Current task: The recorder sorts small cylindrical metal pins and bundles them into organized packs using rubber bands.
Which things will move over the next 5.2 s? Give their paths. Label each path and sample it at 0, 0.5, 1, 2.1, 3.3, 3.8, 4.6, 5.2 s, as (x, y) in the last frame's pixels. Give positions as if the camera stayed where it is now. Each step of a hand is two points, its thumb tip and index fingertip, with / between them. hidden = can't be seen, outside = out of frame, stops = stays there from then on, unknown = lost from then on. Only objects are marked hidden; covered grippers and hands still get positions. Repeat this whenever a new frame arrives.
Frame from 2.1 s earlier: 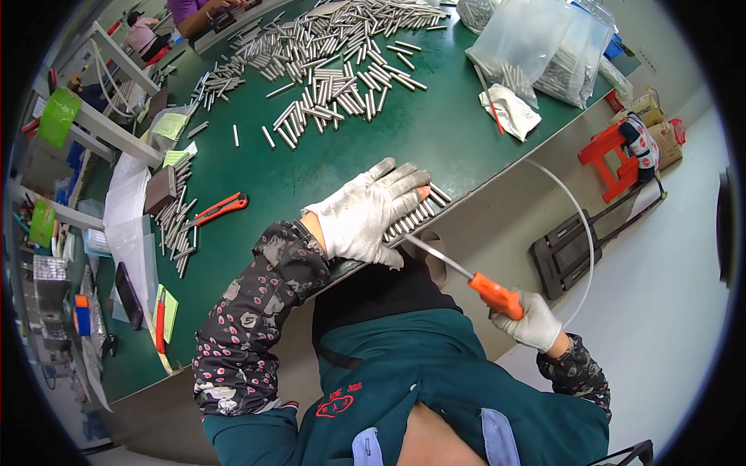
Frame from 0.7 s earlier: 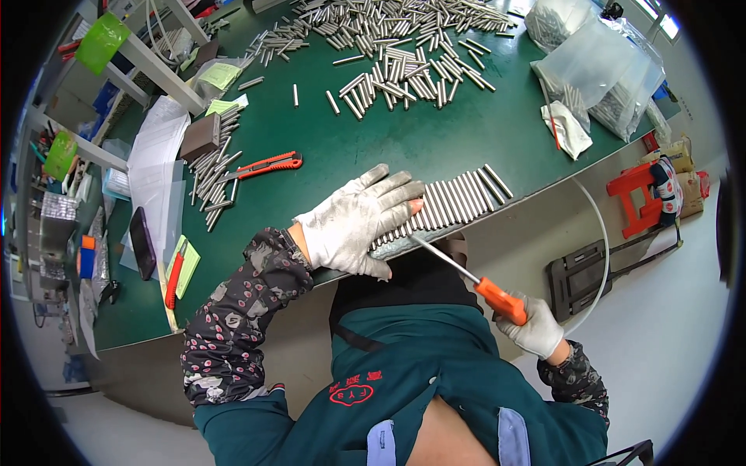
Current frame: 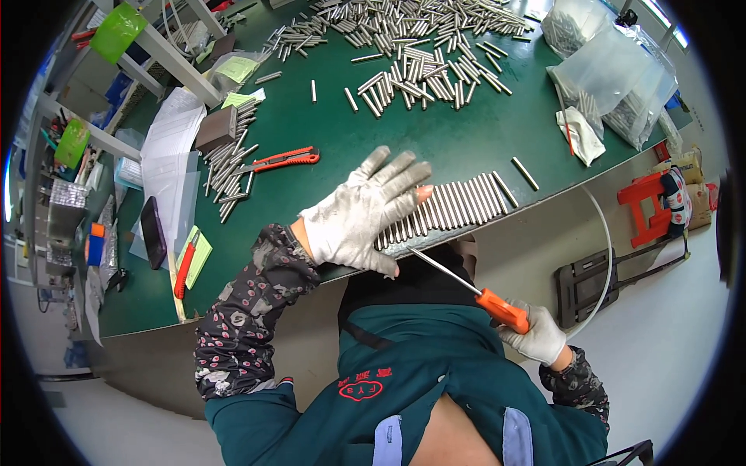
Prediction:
orange air blow gun: (501, 309) (486, 311) (505, 305) (575, 92) (548, 84) stops
batch of metal pins: (427, 210) (418, 211) (424, 211) (433, 210) (433, 210) (431, 212) (442, 208) (444, 208)
left hand: (396, 286)/(429, 191) (374, 291)/(398, 202) (375, 286)/(398, 204) (407, 275)/(426, 203) (349, 244)/(338, 196) (378, 254)/(384, 186) (431, 265)/(443, 197) (463, 290)/(474, 223)
right hand: (498, 335)/(500, 321) (489, 334)/(492, 319) (501, 329)/(504, 319) (579, 116)/(582, 97) (508, 172)/(507, 173) (494, 222)/(490, 162) (503, 222)/(497, 169) (518, 236)/(520, 202)

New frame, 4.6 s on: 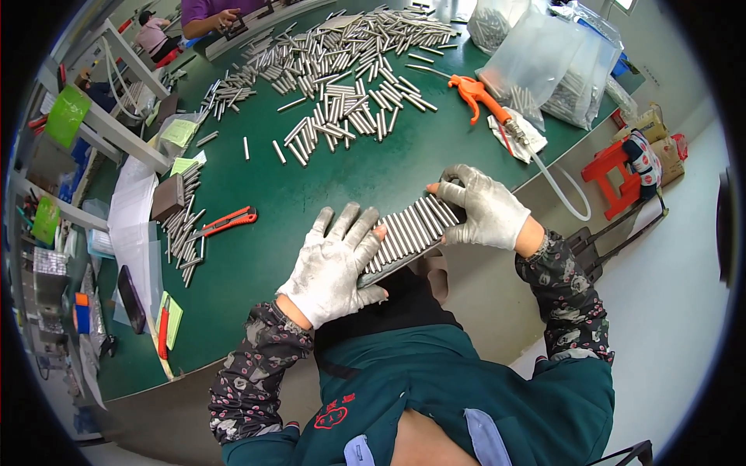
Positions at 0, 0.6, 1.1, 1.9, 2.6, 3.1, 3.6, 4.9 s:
batch of metal pins: (385, 240) (386, 240) (389, 238) (404, 230) (402, 230) (396, 234) (388, 240) (394, 236)
left hand: (381, 298)/(380, 231) (417, 316)/(414, 251) (431, 299)/(431, 235) (401, 280)/(405, 204) (399, 290)/(394, 217) (386, 296)/(378, 223) (344, 299)/(337, 217) (379, 276)/(373, 224)
right hand: (446, 242)/(432, 191) (463, 254)/(458, 221) (485, 232)/(471, 213) (488, 224)/(475, 208) (487, 222)/(475, 208) (489, 217)/(477, 204) (488, 218)/(477, 204) (466, 215)/(456, 198)

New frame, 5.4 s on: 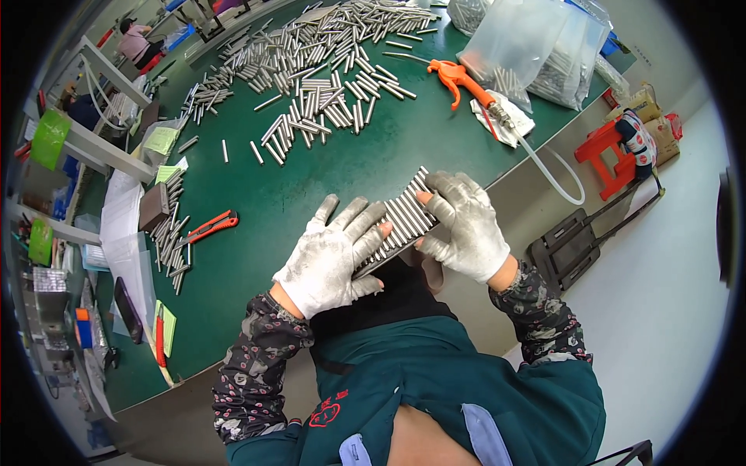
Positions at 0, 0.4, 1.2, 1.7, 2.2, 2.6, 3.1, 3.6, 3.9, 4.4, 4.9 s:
brown sanding block: (154, 206) (154, 206) (162, 202) (441, 258) (506, 215) (492, 210) (474, 210) (461, 218) (490, 203) (493, 200) (496, 195)
batch of metal pins: (385, 231) (390, 234) (373, 236) (373, 236) (388, 224) (395, 230) (398, 228) (400, 228) (403, 228) (408, 226) (410, 225)
left hand: (376, 288)/(388, 224) (376, 294)/(377, 228) (174, 199)/(138, 201) (418, 300)/(445, 203) (408, 242)/(425, 163) (418, 256)/(437, 175) (414, 266)/(435, 185) (414, 263)/(433, 185) (414, 266)/(433, 187) (421, 259)/(441, 179) unknown
right hand: (422, 242)/(425, 197) (439, 220)/(440, 176) (450, 205)/(448, 166) (489, 256)/(413, 210) (480, 237)/(513, 184) (470, 235)/(497, 181) (454, 238)/(466, 198) (440, 248)/(454, 204) (455, 233)/(476, 189) (463, 225)/(480, 185) (466, 223)/(482, 183)

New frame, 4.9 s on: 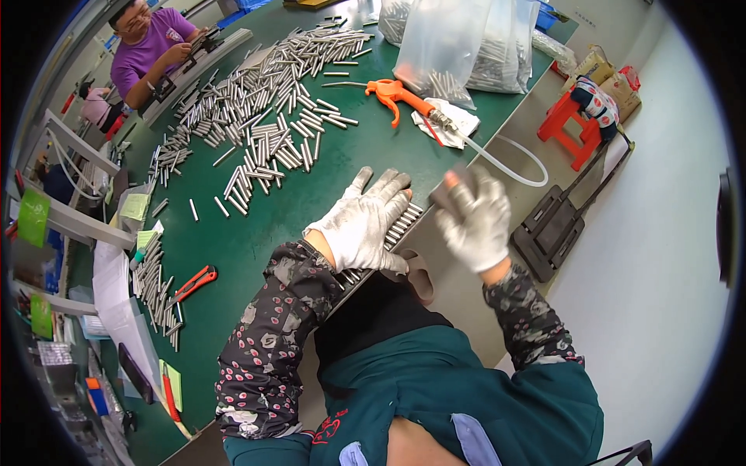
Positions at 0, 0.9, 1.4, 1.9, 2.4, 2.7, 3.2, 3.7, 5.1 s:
brown sanding block: (451, 197) (430, 219) (426, 234) (437, 206) (437, 207) (420, 231) (459, 215) (427, 238) (407, 238)
batch of metal pins: (378, 245) (380, 242) (368, 252) (371, 249) (374, 246) (374, 247) (354, 251) (361, 250) (371, 241)
right hand: (430, 230)/(436, 188) (426, 249)/(426, 206) (423, 261)/(423, 215) (431, 233)/(436, 188) (433, 234)/(435, 191) (430, 243)/(427, 201) (453, 241)/(457, 195) (420, 268)/(420, 221) (409, 254)/(406, 208)

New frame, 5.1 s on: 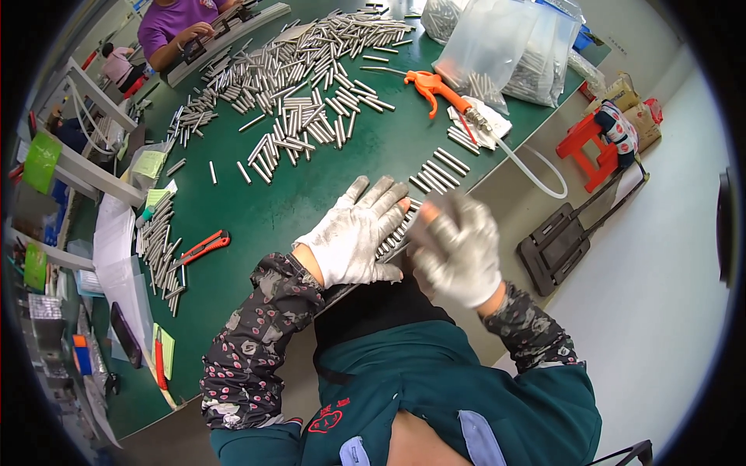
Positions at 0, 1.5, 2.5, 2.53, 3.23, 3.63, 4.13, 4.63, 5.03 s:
brown sanding block: (430, 228) (429, 226) (462, 217) (463, 216) (428, 234) (456, 204) (457, 203) (467, 217) (437, 238)
batch of metal pins: (394, 227) (400, 228) (390, 227) (393, 225) (402, 221) (413, 212) (415, 211) (412, 205) (412, 204)
left hand: (401, 281)/(400, 199) (416, 264)/(417, 181) (377, 300)/(388, 213) (381, 297)/(391, 210) (400, 276)/(409, 193) (405, 271)/(411, 187) (408, 269)/(414, 186) (388, 287)/(410, 186) (395, 289)/(408, 208)
right hand: (429, 245)/(434, 198) (433, 241)/(435, 198) (452, 243)/(461, 198) (451, 244)/(459, 199) (421, 261)/(423, 217) (435, 239)/(443, 195) (432, 243)/(440, 199) (452, 245)/(463, 199) (424, 268)/(428, 220)

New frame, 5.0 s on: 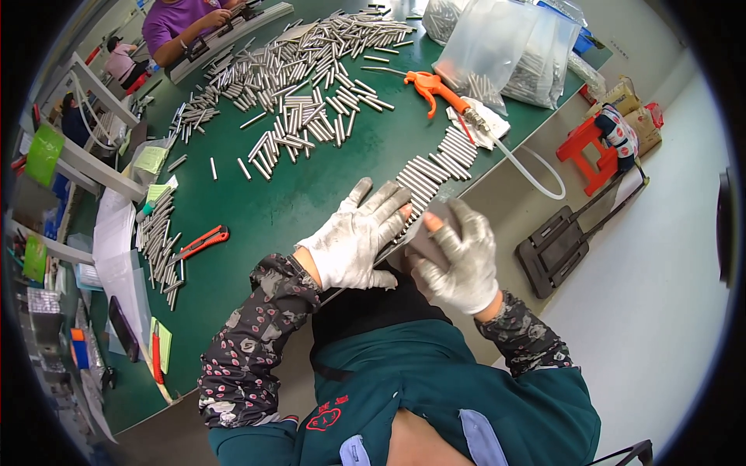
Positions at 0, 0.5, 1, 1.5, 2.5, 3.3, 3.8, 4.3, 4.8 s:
brown sanding block: (434, 236) (452, 207) (456, 200) (386, 129) (340, 133) stops
batch of metal pins: (410, 203) (415, 198) (414, 193) (416, 203) (422, 192) (415, 209) (414, 215) (391, 216) (355, 192)
left hand: (391, 287)/(406, 207) (396, 280)/(413, 185) (396, 283)/(415, 185) (395, 279)/(409, 204) (383, 240)/(409, 194) (396, 229)/(426, 177) (400, 219)/(423, 184) (383, 226)/(396, 183) (361, 210)/(350, 174)
right hand: (421, 266)/(425, 219) (429, 243)/(437, 197) (434, 235)/(440, 192) (380, 154)/(390, 110) (457, 137)/(465, 129) (435, 173)/(427, 152) (430, 189)/(416, 168) (410, 195)/(392, 176) (397, 208)/(396, 195)

